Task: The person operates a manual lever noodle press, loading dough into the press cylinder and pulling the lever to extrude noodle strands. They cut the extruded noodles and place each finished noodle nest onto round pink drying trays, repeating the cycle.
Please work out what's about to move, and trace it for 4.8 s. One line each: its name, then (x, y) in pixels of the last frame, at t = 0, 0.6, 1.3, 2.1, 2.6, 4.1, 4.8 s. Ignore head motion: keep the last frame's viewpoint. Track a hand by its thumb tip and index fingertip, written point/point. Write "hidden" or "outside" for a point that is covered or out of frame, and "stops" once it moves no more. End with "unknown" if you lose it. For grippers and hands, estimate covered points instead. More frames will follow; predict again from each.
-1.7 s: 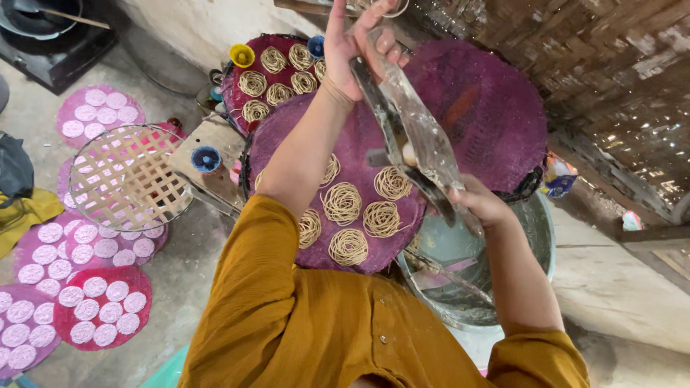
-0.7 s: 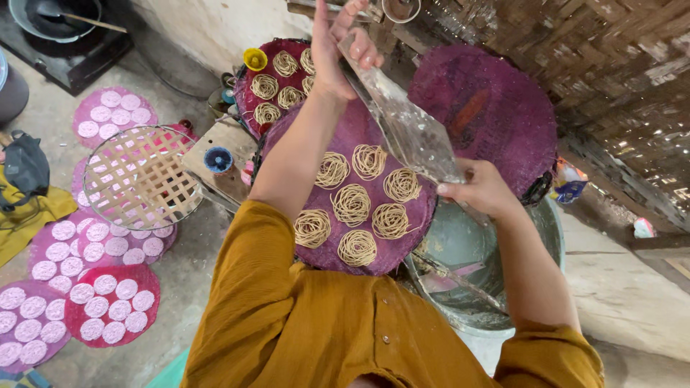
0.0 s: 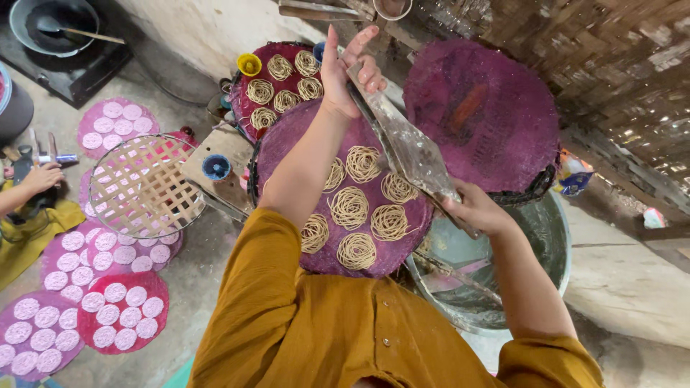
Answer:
wooden press half with plunger: (413, 149) (430, 117) (439, 121) (425, 132) (449, 118) (584, 307) (508, 254)
wooden press half with metal cylinder: (396, 157) (412, 128) (421, 132) (411, 141) (432, 129) (453, 226) (402, 237)
long wooden dough stick: (461, 279) (461, 279) (461, 279) (461, 279) (461, 279) hidden (422, 257)
left hand: (326, 20)/(378, 18) outside outside (363, 11)/(409, 8) outside (451, 240)/(456, 215) (437, 258)/(445, 231)
right hand: (442, 199)/(433, 188) (456, 152)/(446, 164) (467, 163)/(472, 151) (448, 174)/(450, 162) (463, 163)/(458, 158) (672, 323)/outside (434, 266)/(442, 247)

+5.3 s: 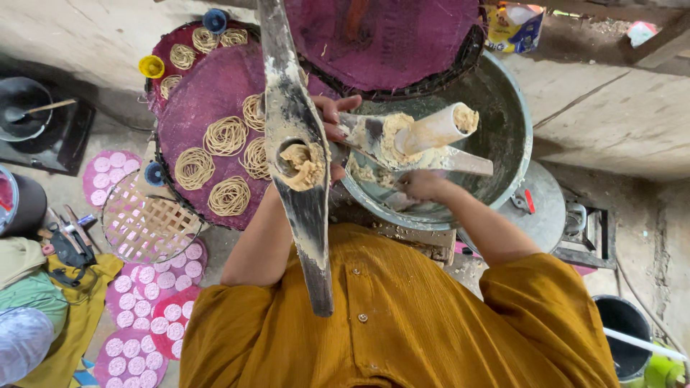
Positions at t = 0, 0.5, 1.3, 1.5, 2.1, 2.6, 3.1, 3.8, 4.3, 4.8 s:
wooden press half with plunger: (404, 140) (417, 148) (411, 144) (413, 144) (407, 142) (410, 145) (415, 153) (416, 154) (404, 149) (413, 153)
wooden press half with metal cylinder: (298, 162) (321, 165) (315, 160) (318, 157) (317, 159) (323, 160) (332, 164) (333, 166) (323, 162) (337, 160)
long wooden dough stick: (390, 181) (386, 179) (383, 173) (385, 175) (387, 174) (389, 166) hidden hidden hidden hidden
left hand: (344, 170)/(338, 139) (365, 180)/(360, 151) (363, 175)/(357, 144) (364, 173)/(357, 142) (364, 174)/(353, 140) (350, 161)/(360, 123) (371, 182)/(368, 141) (367, 178)/(366, 131) (345, 168)/(355, 125) (352, 163)/(379, 113)
right hand: (394, 187)/(395, 176) (380, 176)/(376, 153) (378, 183)/(380, 179) (380, 184)/(382, 181) (385, 182)/(385, 172) (378, 153)/(373, 141) (396, 163)/(391, 156) (401, 170)/(396, 162) (384, 162)/(380, 151) (412, 165)/(409, 154)

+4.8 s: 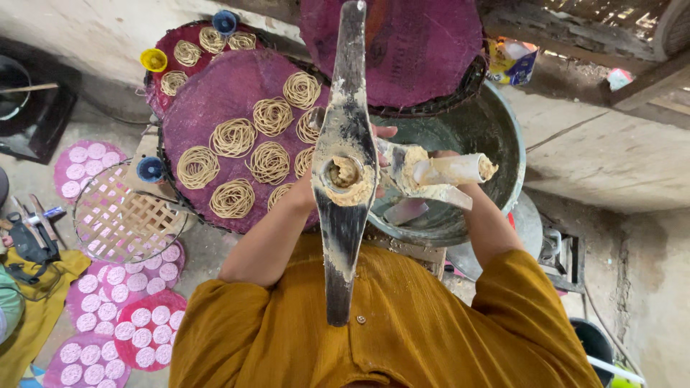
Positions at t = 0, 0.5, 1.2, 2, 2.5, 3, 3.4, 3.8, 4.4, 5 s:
wooden press half with plunger: (418, 170) (409, 160) (339, 179) (372, 162) (373, 144) (390, 164) (373, 155) (384, 158) (381, 157) (410, 160)
wooden press half with metal cylinder: (345, 171) (342, 165) (290, 139) (398, 135) (383, 104) (408, 122) (382, 102) (398, 117) (394, 114) (386, 97)
long wooden dough stick: hidden hidden (445, 176) (540, 136) (603, 121) (553, 118) (596, 143) (579, 113) (545, 125) (487, 161)
left hand: (361, 175)/(387, 130) (365, 179)/(378, 136) (302, 151)/(303, 118) (392, 150)/(393, 118) (373, 115)/(367, 102) (400, 136)/(391, 121) (380, 115)/(374, 105) (385, 129)/(380, 117) (385, 119)/(378, 109) (394, 103)/(387, 92)
right hand: (405, 181)/(402, 171) (376, 174)/(374, 161) (460, 181)/(455, 181) (465, 141)/(459, 115) (551, 118)/(579, 118) (466, 139)/(495, 124) (525, 121)/(537, 125) (517, 123)/(535, 107) (481, 132)/(490, 121) (473, 160)/(483, 156)

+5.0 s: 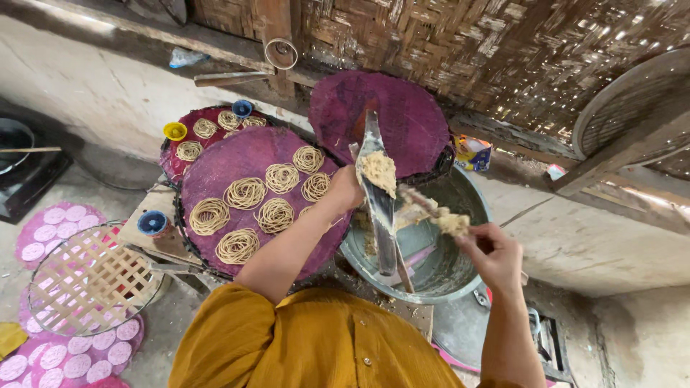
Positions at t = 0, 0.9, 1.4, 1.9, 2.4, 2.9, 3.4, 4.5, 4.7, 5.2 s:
wooden press half with plunger: (397, 232) (386, 212) (373, 219) (373, 198) (343, 182) (226, 207) (42, 212) (207, 183) (278, 170) (279, 155)
wooden press half with metal cylinder: (376, 178) (376, 176) (300, 169) (304, 214) (289, 198) (198, 203) (108, 221) (170, 176) (256, 182) (254, 173)
long wooden dough stick: (464, 232) (444, 240) hidden hidden hidden (359, 249) stops
large round purple tray with noodle nests: (264, 200) (264, 200) (264, 200) (264, 200) (264, 200) (264, 200) (306, 226) (330, 228) (302, 219) (302, 219)
left hand: (383, 183)/(377, 174) (373, 176)/(367, 168) (341, 183)/(340, 152) (321, 226)/(317, 202) (286, 213)/(284, 195) (227, 219)/(220, 188) (146, 186)/(162, 186) (204, 212)/(208, 173) (264, 194)/(257, 170) (189, 60)/(225, 44)
right hand: (452, 232)/(459, 230) (440, 247)/(446, 241) (425, 236)/(375, 236) (401, 197)/(363, 197) (331, 219)/(359, 150) (314, 250)/(350, 192) (376, 321)/(355, 292) (373, 191)/(406, 182) (313, 230)/(285, 221) (326, 194)/(305, 212)

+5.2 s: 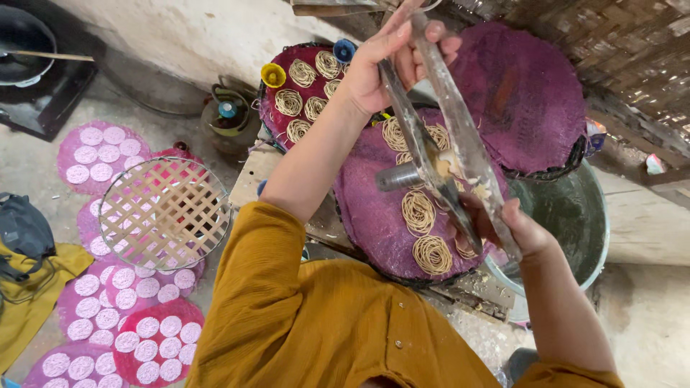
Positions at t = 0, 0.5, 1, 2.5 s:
wooden press half with plunger: (470, 151) (419, 142) (434, 150) (416, 189)
wooden press half with metal cylinder: (429, 164) (395, 159) (408, 160) (393, 198)
left hand: (397, 14)/outside (326, 18)/outside (330, 15)/(386, 1) (350, 57)/(391, 58)
right hand: (517, 204)/(450, 201) (462, 187)/(440, 203) (468, 206)/(457, 209) (453, 245)/(438, 261)

